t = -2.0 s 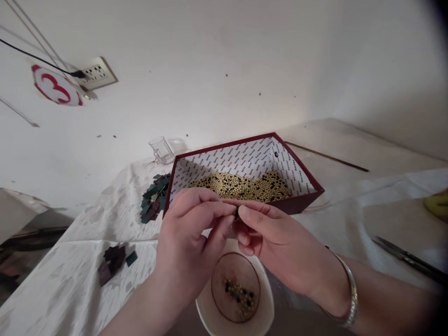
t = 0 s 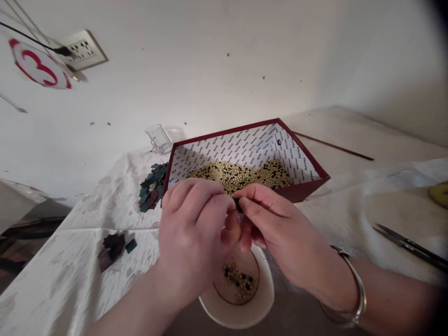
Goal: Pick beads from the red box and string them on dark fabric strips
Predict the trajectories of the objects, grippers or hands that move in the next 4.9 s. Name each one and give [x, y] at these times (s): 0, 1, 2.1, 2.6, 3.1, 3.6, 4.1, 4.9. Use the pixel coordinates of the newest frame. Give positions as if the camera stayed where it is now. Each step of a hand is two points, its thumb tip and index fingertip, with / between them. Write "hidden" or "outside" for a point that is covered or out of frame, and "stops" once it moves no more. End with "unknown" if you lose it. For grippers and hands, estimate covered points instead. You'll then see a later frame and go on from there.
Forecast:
small dark fabric strip: [237, 203] [239, 194] [244, 187] [244, 186] [249, 183] [241, 188] stops
left hand: [223, 206]/[228, 211] [212, 220]/[216, 223] [201, 207]/[202, 203] [201, 170]/[203, 172] [239, 185]/[244, 181] [231, 189]/[233, 187] [227, 189]/[233, 192] [225, 187]/[231, 190]
right hand: [238, 199]/[228, 198] [247, 187]/[241, 192] [250, 179]/[247, 184] [249, 178]/[248, 184] [251, 179]/[248, 182] [245, 188]/[240, 183] stops

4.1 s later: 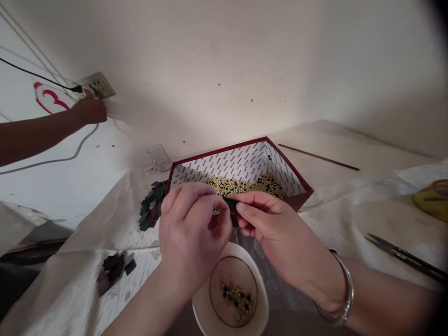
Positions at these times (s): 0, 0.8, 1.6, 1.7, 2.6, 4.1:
small dark fabric strip: [232, 205] [231, 207] [235, 205] [231, 206] [235, 200] [246, 186]
left hand: [220, 208]/[225, 210] [218, 206]/[223, 208] [223, 208]/[227, 211] [218, 205]/[222, 207] [208, 204]/[207, 213] [202, 221]/[203, 214]
right hand: [236, 204]/[229, 200] [235, 207]/[230, 202] [236, 207]/[230, 205] [237, 206]/[231, 203] [241, 197]/[236, 195] [254, 186]/[253, 183]

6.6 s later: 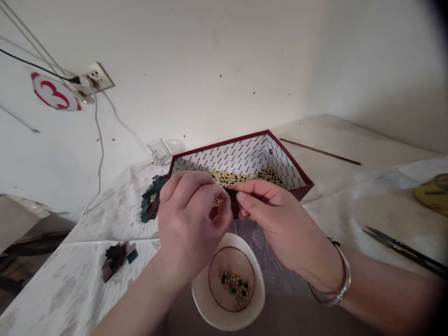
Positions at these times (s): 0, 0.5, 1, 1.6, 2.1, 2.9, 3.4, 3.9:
small dark fabric strip: [232, 196] [231, 196] [235, 196] [236, 196] [235, 199] [234, 191] [242, 182] [243, 177]
left hand: [221, 197]/[226, 200] [219, 196]/[225, 199] [224, 199]/[229, 201] [226, 199]/[233, 195] [225, 198]/[230, 202] [219, 240]/[221, 242] [209, 204]/[211, 205] [209, 206]/[211, 200]
right hand: [237, 195]/[227, 188] [237, 194]/[229, 187] [238, 194]/[228, 188] [238, 194]/[228, 190] [236, 199]/[226, 193] [242, 189]/[236, 186] [249, 182]/[242, 175] [250, 177]/[244, 173]

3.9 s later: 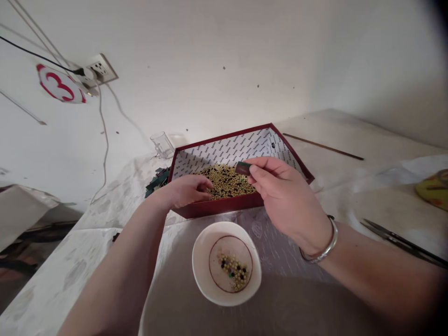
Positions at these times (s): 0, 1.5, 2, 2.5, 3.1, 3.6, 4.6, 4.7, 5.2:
small dark fabric strip: [243, 168] [230, 196] stops
left hand: [210, 197]/[212, 192] [225, 196]/[229, 195] [221, 197]/[219, 205] [222, 199]/[223, 206] [222, 200]/[223, 205] [216, 198]/[218, 201] [216, 199]/[215, 201] [222, 201]/[220, 204] [225, 201]/[222, 205]
right hand: [250, 168]/[245, 164] [230, 192]/[226, 192] [230, 194]/[224, 193] [229, 195]/[223, 193] [229, 196]/[222, 194] [230, 194]/[222, 191] [230, 197]/[221, 194] [230, 197]/[221, 194] [231, 195]/[225, 194]

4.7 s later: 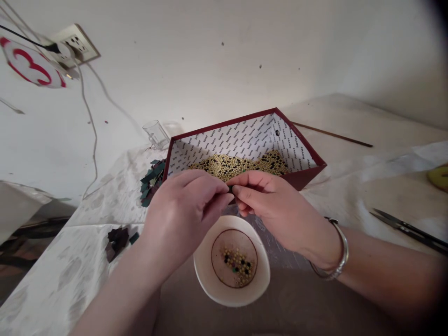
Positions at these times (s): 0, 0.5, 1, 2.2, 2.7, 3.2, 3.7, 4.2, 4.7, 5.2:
small dark fabric strip: [231, 191] [231, 188] [236, 182] [233, 189] [231, 191] [230, 191] [228, 193] [229, 192] [230, 191] [227, 192]
left hand: [225, 194]/[224, 198] [228, 194]/[225, 198] [231, 192]/[234, 188] [225, 193]/[223, 200] [221, 194]/[222, 197] [217, 192]/[218, 198] [216, 191]/[216, 197] [225, 196]/[225, 203] [218, 194]/[219, 200] [228, 217]/[225, 219]
right hand: [234, 189]/[224, 186] [235, 187]/[228, 186] [241, 180]/[237, 180] [236, 187]/[230, 187] [235, 188]/[227, 187] [234, 189]/[226, 186] [234, 189]/[227, 189] stops

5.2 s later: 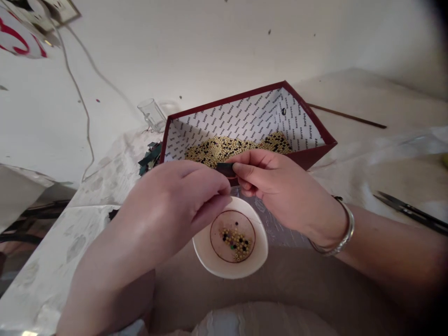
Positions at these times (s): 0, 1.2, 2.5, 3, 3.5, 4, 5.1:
small dark fabric strip: [225, 170] [233, 164] [229, 164] [234, 164] [229, 160] [235, 155] [243, 140]
left hand: [226, 194]/[223, 196] [223, 165]/[239, 142] [217, 162]/[222, 164] [220, 163]/[225, 167] [210, 199]/[213, 203] [200, 160]/[201, 167] [198, 169]/[198, 170]
right hand: [233, 167]/[227, 167] [236, 160]/[230, 168] [237, 159]/[228, 158] [237, 161]/[228, 160] [238, 157]/[232, 155] [244, 150]/[236, 150] [251, 132]/[248, 134]

